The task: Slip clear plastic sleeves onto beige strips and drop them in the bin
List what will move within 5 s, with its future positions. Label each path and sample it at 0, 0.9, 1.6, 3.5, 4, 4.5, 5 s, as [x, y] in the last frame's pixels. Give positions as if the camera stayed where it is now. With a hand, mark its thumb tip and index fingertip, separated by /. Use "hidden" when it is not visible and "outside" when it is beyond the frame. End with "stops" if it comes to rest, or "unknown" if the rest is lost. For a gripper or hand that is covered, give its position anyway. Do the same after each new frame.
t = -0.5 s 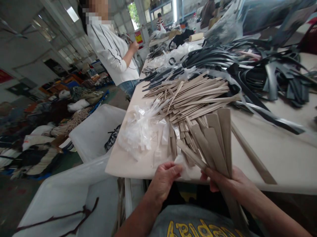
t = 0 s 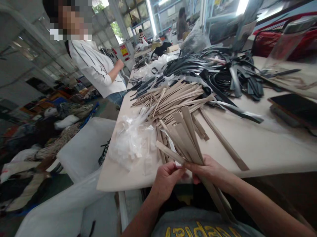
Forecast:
bunch of beige strips: [195, 155] [241, 176] [221, 166] hidden hidden [229, 158] [194, 159]
clear plastic sleeve: [176, 157] [173, 141] [179, 139] [137, 182] [57, 227] hidden hidden
beige strip: [182, 161] [211, 168] [203, 162] [140, 176] [59, 226] hidden hidden
clear plastic sleeve: hidden hidden hidden hidden [149, 157] [149, 157] [152, 168]
left hand: [186, 169]/[187, 172] [181, 146]/[181, 148] [194, 152]/[193, 152] [143, 180]/[158, 172] [64, 211]/[66, 208] [142, 169]/[138, 164] [153, 169]/[153, 173]
right hand: [184, 164]/[189, 173] [225, 181]/[227, 191] [215, 172]/[216, 183] unknown

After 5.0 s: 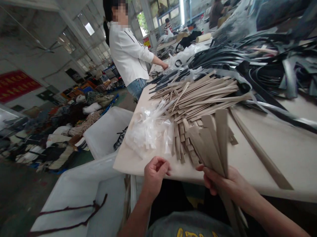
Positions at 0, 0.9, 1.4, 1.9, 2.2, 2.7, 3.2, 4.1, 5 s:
bunch of beige strips: [218, 161] [245, 176] [238, 192] [231, 207] [251, 188] [233, 176] [219, 168] [209, 176] hidden
clear plastic sleeve: [166, 161] [174, 160] [177, 150] [181, 154] [176, 150] [179, 147] [183, 160] [175, 161] hidden
beige strip: hidden [222, 165] [221, 174] [220, 183] [212, 181] [201, 167] [191, 164] [178, 164] hidden
left hand: [168, 162]/[167, 166] [176, 159]/[178, 163] [178, 150]/[180, 153] [191, 158]/[191, 159] [186, 157]/[188, 157] [198, 163]/[200, 161] [193, 162]/[194, 156] [183, 168]/[186, 167] unknown
right hand: [201, 166]/[201, 178] [226, 178]/[231, 200] unknown

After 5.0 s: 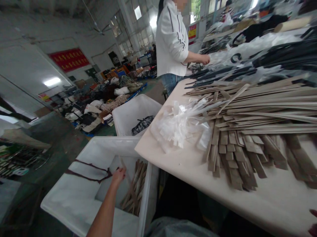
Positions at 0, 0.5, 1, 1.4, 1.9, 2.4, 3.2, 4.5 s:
bunch of beige strips: hidden hidden outside [256, 163] [245, 161] [269, 192] [239, 162] outside
clear plastic sleeve: [204, 137] [204, 137] [201, 136] [202, 147] [198, 166] [212, 195] [222, 191] [227, 163]

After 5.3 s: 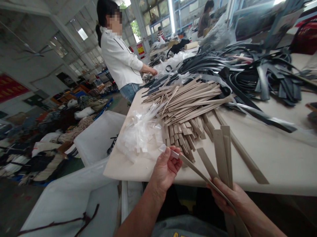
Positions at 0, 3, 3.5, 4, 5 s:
bunch of beige strips: [224, 174] hidden [229, 150] [199, 146] [146, 112]
clear plastic sleeve: [169, 151] [104, 157] hidden hidden hidden
beige strip: [211, 183] [104, 157] hidden hidden hidden
clear plastic sleeve: hidden [156, 135] [157, 134] [158, 149] [159, 148]
left hand: [169, 148]/[172, 148] [97, 169]/[102, 167] [161, 142]/[159, 144] [152, 147]/[155, 149] [167, 170]/[171, 166]

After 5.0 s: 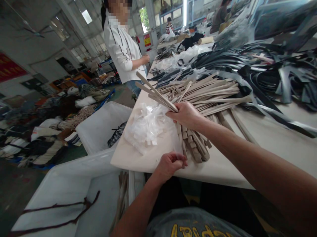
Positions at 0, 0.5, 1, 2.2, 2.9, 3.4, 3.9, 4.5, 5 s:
bunch of beige strips: [166, 103] [170, 99] [229, 127] [225, 164] [222, 169] [233, 145] [217, 144] [217, 146] [214, 148]
clear plastic sleeve: [176, 142] [181, 142] [178, 133] [185, 132] [191, 129] [212, 142] [208, 149] [215, 150] [216, 152]
left hand: [183, 164]/[186, 161] [190, 158]/[189, 161] [185, 144]/[183, 148] [202, 140]/[204, 140] [203, 143]/[202, 144] [223, 158]/[227, 164] [223, 162]/[221, 166] [233, 167]/[230, 171] [231, 174]/[227, 177]
right hand: [168, 114]/[171, 118] [172, 111]/[175, 115] [220, 133]/[213, 148] [239, 170]/[229, 164] [238, 177]/[228, 169] [224, 150]/[222, 153] [220, 152]/[224, 159] [220, 154]/[227, 162] [218, 155]/[228, 162]

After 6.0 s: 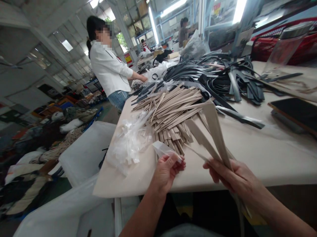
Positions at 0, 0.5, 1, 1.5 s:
bunch of beige strips: [218, 148] [213, 179] [207, 174] [194, 162]
beige strip: [206, 159] [203, 170] [188, 171] [178, 157]
left hand: [177, 154]/[180, 158] [179, 151]/[182, 154] [176, 154]/[179, 154] [183, 162]/[188, 161]
right hand: [209, 159]/[208, 174] [217, 182]/[213, 177] [201, 183]/[203, 197] [190, 177]/[195, 190]

